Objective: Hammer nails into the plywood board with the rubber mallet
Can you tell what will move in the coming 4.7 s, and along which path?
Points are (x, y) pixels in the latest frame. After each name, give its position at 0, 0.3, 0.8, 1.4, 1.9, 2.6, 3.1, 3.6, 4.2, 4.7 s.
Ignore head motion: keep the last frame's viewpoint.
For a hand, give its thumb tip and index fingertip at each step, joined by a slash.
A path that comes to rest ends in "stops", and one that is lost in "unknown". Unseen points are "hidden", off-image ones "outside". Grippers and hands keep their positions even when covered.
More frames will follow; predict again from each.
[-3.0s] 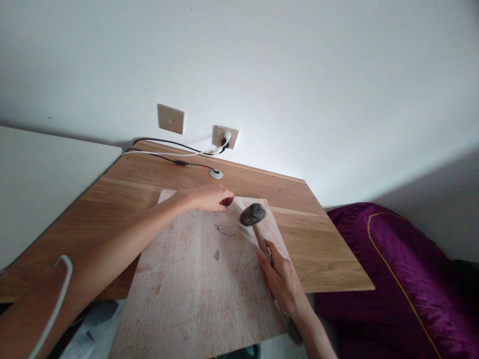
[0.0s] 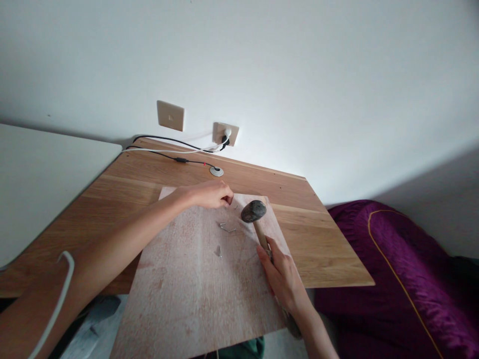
rubber mallet with wooden handle: (260, 232) (259, 232) (260, 232) (260, 232) (260, 232) (260, 232) (262, 233) (247, 219) (254, 220) (248, 219)
left hand: (225, 205)/(227, 209) (225, 204)/(228, 209) (227, 207)/(225, 206) (225, 205)/(226, 208) (225, 209)/(224, 207) (229, 210)/(224, 208) (225, 208)/(224, 209) (229, 212)/(227, 198) (227, 207)/(226, 208) (229, 212)/(228, 202)
right hand: (261, 247)/(257, 240) (260, 247)/(256, 240) (260, 247)/(257, 240) (260, 246)/(256, 241) (260, 247)/(257, 240) (262, 246)/(257, 239) (260, 246)/(255, 244) (244, 230)/(242, 228) (251, 233)/(249, 230) (246, 231)/(244, 229)

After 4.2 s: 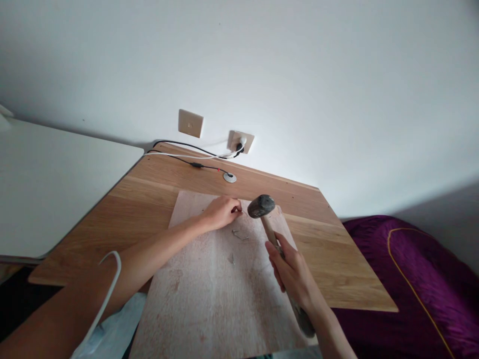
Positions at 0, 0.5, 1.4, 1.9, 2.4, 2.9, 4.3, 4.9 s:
rubber mallet with wooden handle: (269, 228) (263, 227) (270, 227) (272, 238) (270, 243) (262, 228) (267, 231) (273, 232)
left hand: (240, 213)/(239, 214) (242, 219)/(241, 208) (242, 220)/(244, 204) (242, 214)/(239, 211) (239, 213)/(239, 214) (241, 220)/(244, 204) (240, 215)/(239, 210) (238, 216)/(242, 210)
right hand: (267, 241)/(263, 238) (261, 239)/(258, 237) (266, 242)/(262, 238) (270, 252)/(266, 246) (270, 256)/(265, 250) (261, 239)/(256, 235) (266, 245)/(261, 239) (271, 248)/(266, 242)

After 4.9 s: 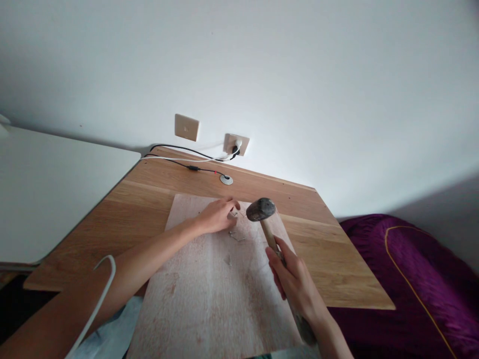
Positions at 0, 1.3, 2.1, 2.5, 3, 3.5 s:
rubber mallet with wooden handle: (269, 232) (263, 231) (265, 242) (261, 227) (268, 240) (266, 230)
right hand: (267, 248)/(262, 243) (262, 246)/(257, 242) (265, 256)/(260, 250) (258, 242)/(255, 237) (266, 256)/(263, 249) (263, 246)/(261, 240)

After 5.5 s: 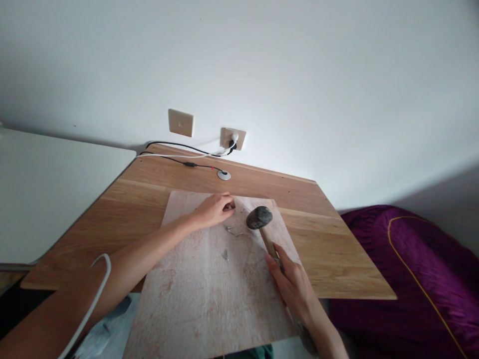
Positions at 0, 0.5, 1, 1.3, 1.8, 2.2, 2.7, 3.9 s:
small metal nail: hidden (230, 227) (226, 215) (225, 204) (225, 204) (226, 205) stops
left hand: (232, 210)/(232, 212) (222, 227)/(234, 232) (219, 218)/(232, 216) (219, 208)/(229, 204) (220, 206)/(227, 203) (222, 206)/(229, 205) (222, 206)/(229, 206) (226, 208)/(227, 210)

